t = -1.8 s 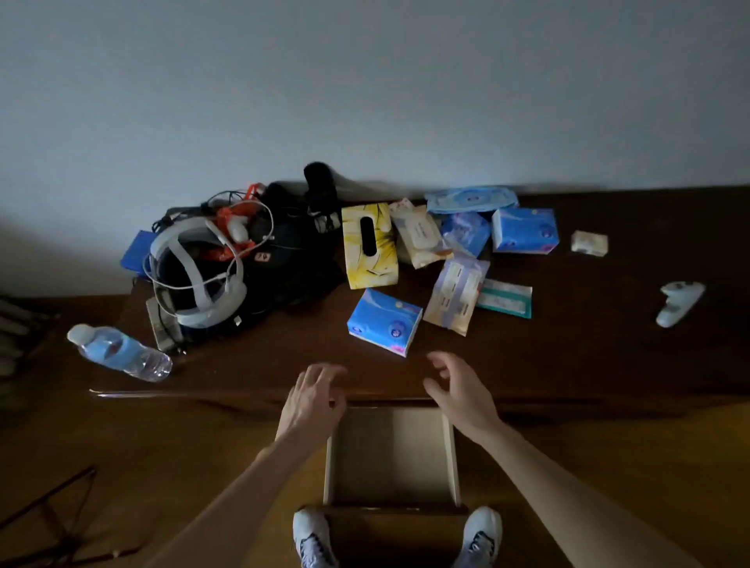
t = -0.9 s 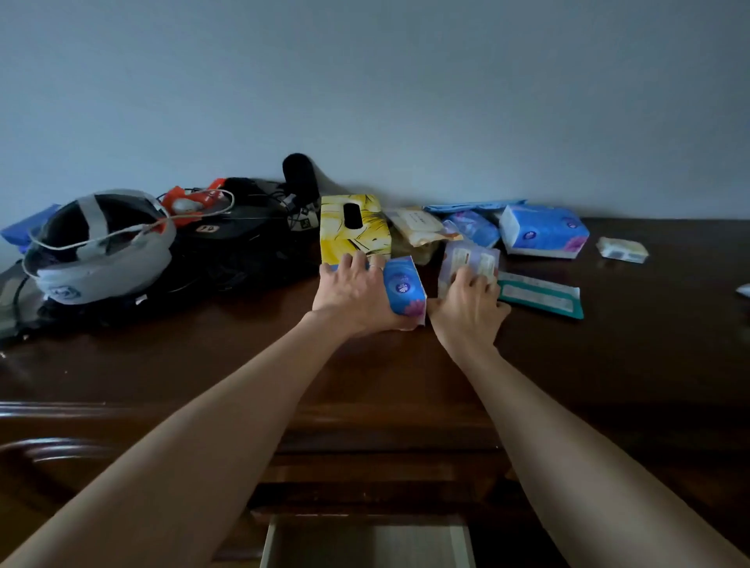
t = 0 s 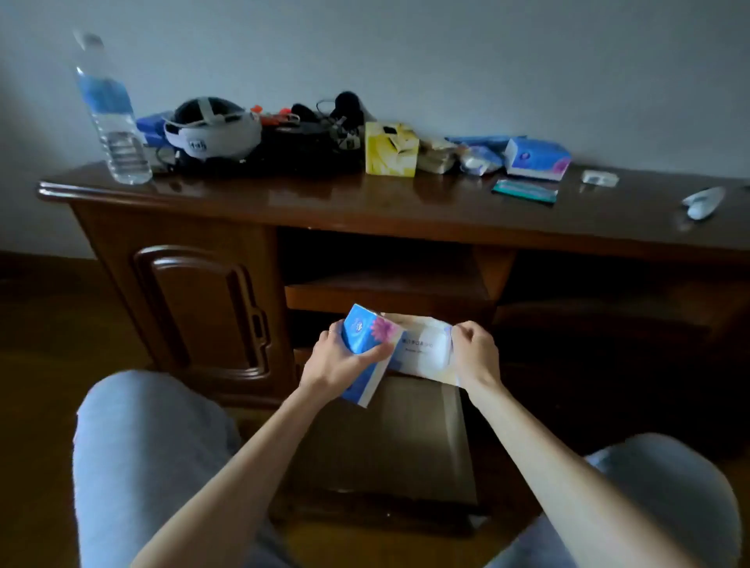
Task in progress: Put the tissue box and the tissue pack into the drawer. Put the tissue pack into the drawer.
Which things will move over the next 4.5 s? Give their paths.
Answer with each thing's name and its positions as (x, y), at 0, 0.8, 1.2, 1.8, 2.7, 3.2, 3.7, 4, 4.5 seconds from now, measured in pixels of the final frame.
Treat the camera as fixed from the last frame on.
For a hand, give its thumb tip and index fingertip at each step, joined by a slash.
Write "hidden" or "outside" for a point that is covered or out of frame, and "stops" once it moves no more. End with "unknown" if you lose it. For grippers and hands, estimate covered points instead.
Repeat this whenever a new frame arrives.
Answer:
blue tissue pack: (367, 351) (335, 438) (332, 458) (327, 454) (308, 460) (315, 439) hidden hidden hidden
lilac and beige wipes pack: (422, 348) (397, 464) (401, 463) (401, 463) (401, 463) (401, 463) hidden hidden hidden
left hand: (390, 340)/(345, 319) (350, 428)/(311, 409) (283, 433)/(286, 422) (285, 440)/(284, 439) (287, 436)/(286, 440) (332, 341)/(336, 326) (359, 176)/(363, 171) (384, 179)/(376, 171) (394, 170)/(391, 139)
right hand: (458, 330)/(452, 338) (408, 442)/(415, 434) (345, 443)/(360, 420) (339, 439)/(349, 432) (317, 455)/(327, 438) (390, 366)/(384, 361) (434, 190)/(426, 186) (431, 185)/(433, 175) (443, 142)/(435, 140)

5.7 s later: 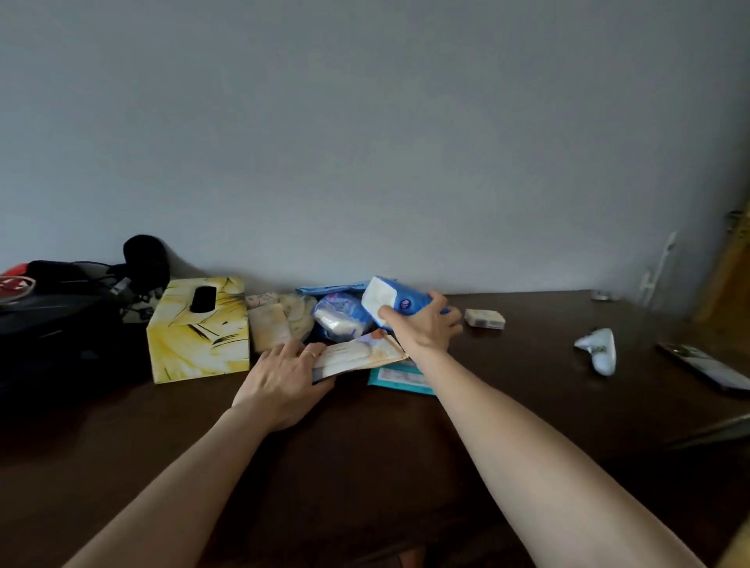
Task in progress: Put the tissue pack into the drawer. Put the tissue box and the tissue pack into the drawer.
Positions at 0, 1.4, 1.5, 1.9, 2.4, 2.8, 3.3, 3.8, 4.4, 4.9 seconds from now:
lilac and beige wipes pack: (356, 354) outside stops
blue tissue pack: (398, 303) outside outside stops
yellow tissue box: (200, 329) (200, 329) (200, 329) (200, 329) (212, 319) (211, 326) (163, 447) outside outside outside
flat teal and white wipes pack: (401, 377) (401, 377) (401, 377) (401, 377) (405, 370) (341, 364) (311, 484) outside outside outside
left hand: (336, 373)/(324, 338) outside outside outside/(238, 545) (235, 352)/(211, 316) (246, 356)/(193, 313) outside/(131, 466) unknown
right hand: (383, 313)/(427, 300) outside outside (403, 559)/(399, 548) (356, 382)/(383, 365) (331, 368)/(356, 358) (306, 469)/(325, 430) outside outside outside

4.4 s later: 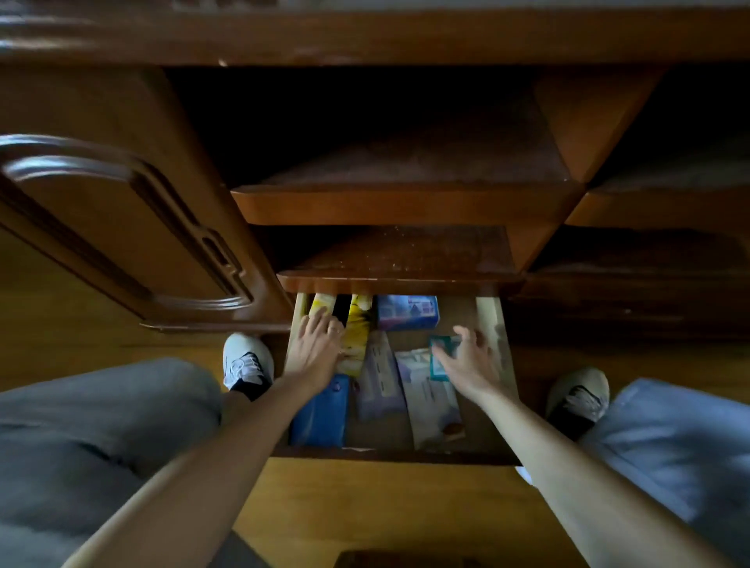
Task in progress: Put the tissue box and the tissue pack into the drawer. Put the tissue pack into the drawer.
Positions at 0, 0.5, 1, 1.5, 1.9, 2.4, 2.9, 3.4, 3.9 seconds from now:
flat teal and white wipes pack: (444, 357) (464, 357) (464, 357) (464, 357) (464, 357) (464, 357) (464, 357) (464, 357) hidden
small beige tissue pack: outside outside outside outside outside outside (383, 372) (387, 365) (387, 365)
crumpled blue tissue pack: outside outside outside outside outside outside (442, 369) (435, 343) (435, 343)
left hand: (334, 347)/(338, 315) (375, 302)/(382, 287) outside outside outside outside (396, 380)/(375, 336) (317, 376)/(312, 358) (324, 393)/(320, 378)
right hand: (433, 345)/(454, 329) (433, 336)/(431, 336) outside outside outside outside (472, 408)/(463, 407) (414, 401)/(410, 404) (385, 334)/(398, 306)

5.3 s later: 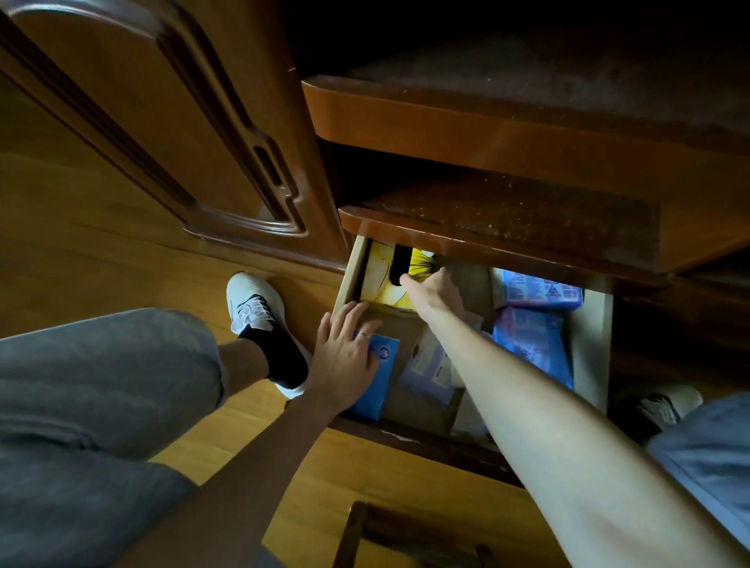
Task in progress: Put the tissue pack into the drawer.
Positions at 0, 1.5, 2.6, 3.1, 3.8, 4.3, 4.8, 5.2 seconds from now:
lilac and beige wipes pack: (431, 363) (431, 363) (431, 363) (431, 363) (431, 363) (431, 363) (474, 389) (478, 379)
blue tissue pack: (539, 290) (467, 277) (388, 285) (387, 288) (389, 302) stops
yellow tissue box: (398, 276) (341, 313) (318, 340) (321, 341) (323, 343) (326, 337) (359, 357) (374, 363)
left hand: (374, 350)/(376, 323) (322, 297)/(308, 274) (295, 318)/(292, 295) (297, 324)/(306, 308) (299, 323)/(299, 306) (305, 317)/(304, 299) (343, 328)/(323, 286) (359, 337)/(345, 296)
right hand: (402, 276)/(428, 281) (440, 297)/(489, 262) (379, 320)/(418, 276) (383, 293)/(408, 296) (406, 300)/(421, 277) (401, 319)/(403, 303) (452, 392)/(481, 324) (458, 372)/(488, 320)

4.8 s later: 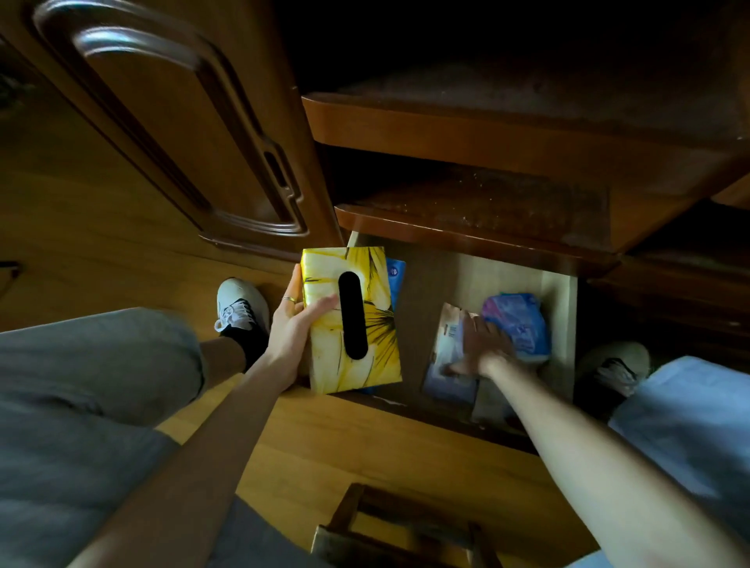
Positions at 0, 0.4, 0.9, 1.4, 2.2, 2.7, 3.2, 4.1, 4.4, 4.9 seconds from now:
lilac and beige wipes pack: (452, 355) (455, 350) (479, 346) (497, 360) (506, 329) (453, 358) (439, 363) (432, 354) (405, 333) (370, 318)
yellow tissue box: (350, 319) (362, 323) (416, 326) (428, 347) (428, 347) (416, 342) (417, 326) (419, 353) stops
small beige tissue pack: hidden hidden hidden hidden (546, 346) (488, 351) (468, 363) (429, 338) (408, 319) (367, 303)
crumpled blue tissue pack: (518, 324) (518, 324) (518, 324) (518, 324) (518, 324) (518, 324) (518, 324) (518, 324) (505, 302) (491, 295)
left hand: (337, 296)/(321, 263) (350, 304)/(338, 270) (415, 307)/(386, 264) (412, 349)/(412, 314) (404, 344)/(399, 325) (377, 361)/(397, 341) (407, 353)/(403, 342) (455, 352)/(445, 341) (420, 325)/(408, 318) (379, 306)/(372, 299)
right hand: (439, 370)/(465, 310) (445, 354)/(471, 307) (477, 338)/(488, 308) (487, 357)/(516, 333) (522, 302)/(531, 313) (451, 326)/(457, 299) (442, 330)/(460, 300) (448, 307)/(458, 295) (491, 305)/(516, 308) (492, 314)/(520, 311)

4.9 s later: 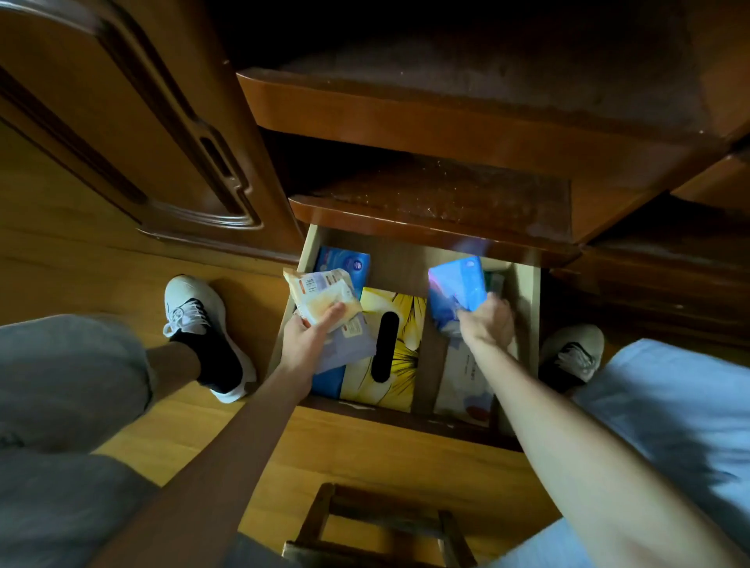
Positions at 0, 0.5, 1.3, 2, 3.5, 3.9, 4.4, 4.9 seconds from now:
lilac and beige wipes pack: (333, 321) (321, 321) (345, 324) (326, 307) (332, 310) (332, 303) stops
flat teal and white wipes pack: hidden (477, 275) (477, 275) (477, 275) (477, 275) (477, 275) (469, 273) (416, 316)
small beige tissue pack: (329, 303) (321, 304) (347, 306) (378, 280) (383, 277) stops
crumpled blue tissue pack: (457, 289) (401, 269) (468, 332) (469, 344) stops
left hand: (341, 308)/(334, 299) (328, 307)/(319, 299) (355, 311)/(344, 301) (321, 296)/(318, 303) (339, 345)/(328, 312) (351, 350)/(346, 321) (350, 334)/(351, 309) (414, 309)/(405, 306)
right hand: (458, 307)/(485, 303) (434, 285)/(417, 265) (480, 368)/(473, 341) (391, 284)/(389, 278) (438, 301)/(438, 285) (470, 296)/(466, 286) (454, 289)/(464, 280) (441, 326)/(444, 321)

